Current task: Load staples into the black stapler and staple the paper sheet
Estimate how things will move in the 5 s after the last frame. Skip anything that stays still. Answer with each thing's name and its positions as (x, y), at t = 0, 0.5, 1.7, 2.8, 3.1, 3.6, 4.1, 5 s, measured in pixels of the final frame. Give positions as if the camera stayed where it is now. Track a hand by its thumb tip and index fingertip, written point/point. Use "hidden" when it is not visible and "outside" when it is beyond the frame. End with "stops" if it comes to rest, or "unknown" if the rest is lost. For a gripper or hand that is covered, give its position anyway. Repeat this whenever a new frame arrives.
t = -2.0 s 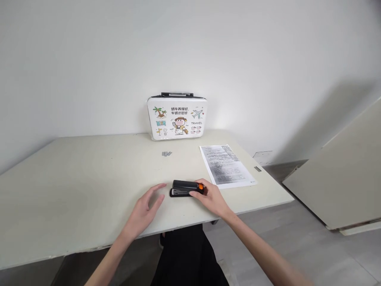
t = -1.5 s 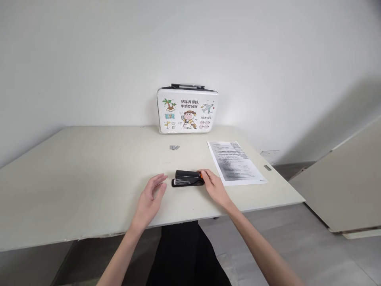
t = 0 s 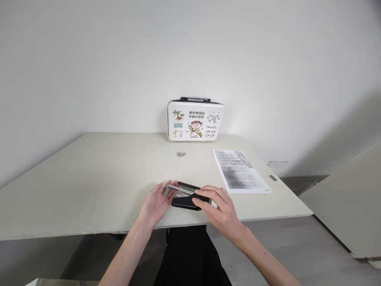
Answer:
black stapler with orange button: (190, 197) (196, 186) (171, 157) stops
silver staple strip: hidden hidden (173, 189) (275, 174) stops
left hand: (165, 184)/(171, 181) (171, 189)/(174, 181) (171, 177)/(181, 180) (181, 186)/(179, 185) (169, 177)/(169, 179) (169, 182)/(163, 198) (170, 184)/(166, 198) (171, 184)/(168, 199)
right hand: (205, 199)/(193, 202) (206, 191)/(204, 186) (177, 192)/(173, 185) (280, 176)/(281, 177) (246, 189)/(243, 191) (222, 191)/(223, 197) stops

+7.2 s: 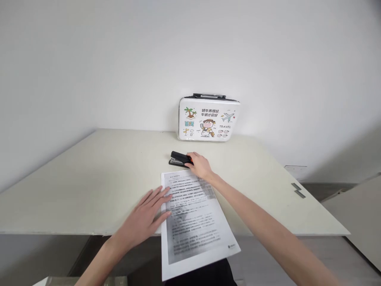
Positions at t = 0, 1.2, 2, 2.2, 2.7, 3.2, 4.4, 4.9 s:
black stapler with orange button: (182, 160) (248, 188) (251, 188) (250, 186) (251, 186) (251, 186) (252, 185) (253, 190)
printed paper sheet: (193, 218) (172, 191) (176, 188) stops
silver staple strip: (195, 152) (195, 152) (195, 152) (195, 152) (206, 152) (218, 177) hidden hidden
left hand: (169, 214)/(175, 197) (204, 193)/(207, 191) (223, 188)/(218, 185) (202, 159)/(201, 157) (209, 152)/(208, 154) (227, 177)/(226, 177) (224, 188)/(223, 187) (241, 199)/(234, 194)
right hand: (187, 164)/(186, 157) (265, 181)/(252, 181) (265, 182)/(254, 182) (266, 182)/(254, 182) (265, 180)/(255, 181) (265, 180)/(256, 182) (261, 184)/(254, 183) (255, 193)/(251, 189)

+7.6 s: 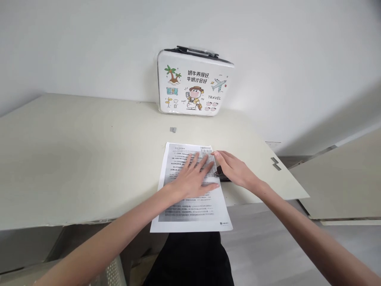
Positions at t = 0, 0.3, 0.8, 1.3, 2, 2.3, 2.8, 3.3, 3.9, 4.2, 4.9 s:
black stapler with orange button: (224, 172) (221, 173) (222, 174) (222, 173) (220, 173) (231, 172) (222, 173) (234, 171) (237, 168) (246, 165) (256, 158)
printed paper sheet: (190, 185) (191, 186) (194, 187) (196, 186) (197, 185) (197, 187) (196, 186) (192, 187) (184, 187) (190, 184) (237, 145)
left hand: (221, 186)/(216, 160) (222, 186)/(217, 160) (227, 185)/(218, 158) (223, 182)/(218, 159) (224, 181)/(219, 160) (222, 182)/(217, 161) (217, 185)/(212, 163) (173, 196)/(177, 174) (155, 208)/(166, 184) (167, 206)/(175, 180) (237, 163)/(228, 146)
right hand: (217, 153)/(212, 162) (215, 155)/(211, 163) (217, 154)/(213, 164) (216, 155)/(212, 165) (213, 157)/(210, 162) (212, 160)/(208, 156) (216, 157)/(210, 155) (240, 177)/(239, 170) (245, 175)/(243, 167) (253, 170)/(251, 166) (265, 166)/(264, 162)

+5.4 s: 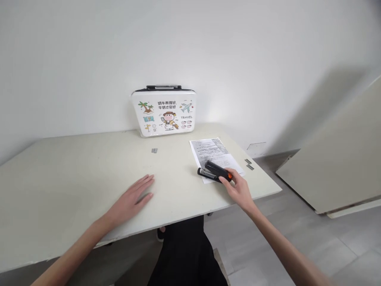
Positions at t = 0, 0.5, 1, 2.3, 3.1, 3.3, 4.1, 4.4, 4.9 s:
black stapler with orange button: (215, 172) (163, 188) (161, 190) (165, 200) (154, 173) (150, 166) (147, 155) stops
silver staple strip: hidden hidden hidden (146, 200) (118, 209) (120, 209) (166, 193) (227, 160) (240, 158)
left hand: (152, 195)/(156, 179) (126, 196)/(130, 187) (121, 198)/(127, 191) (146, 189)/(150, 186) (124, 199)/(130, 190) (121, 199)/(127, 192) (161, 183)/(172, 181) (163, 177)/(170, 180) (162, 183)/(165, 187)
right hand: (221, 177)/(222, 172) (169, 191)/(170, 184) (173, 183)/(171, 183) (181, 202)/(165, 207) (159, 180)/(163, 173) (149, 169)/(155, 163) (166, 194)/(165, 193) (227, 162)/(226, 161) (235, 167)/(236, 163)

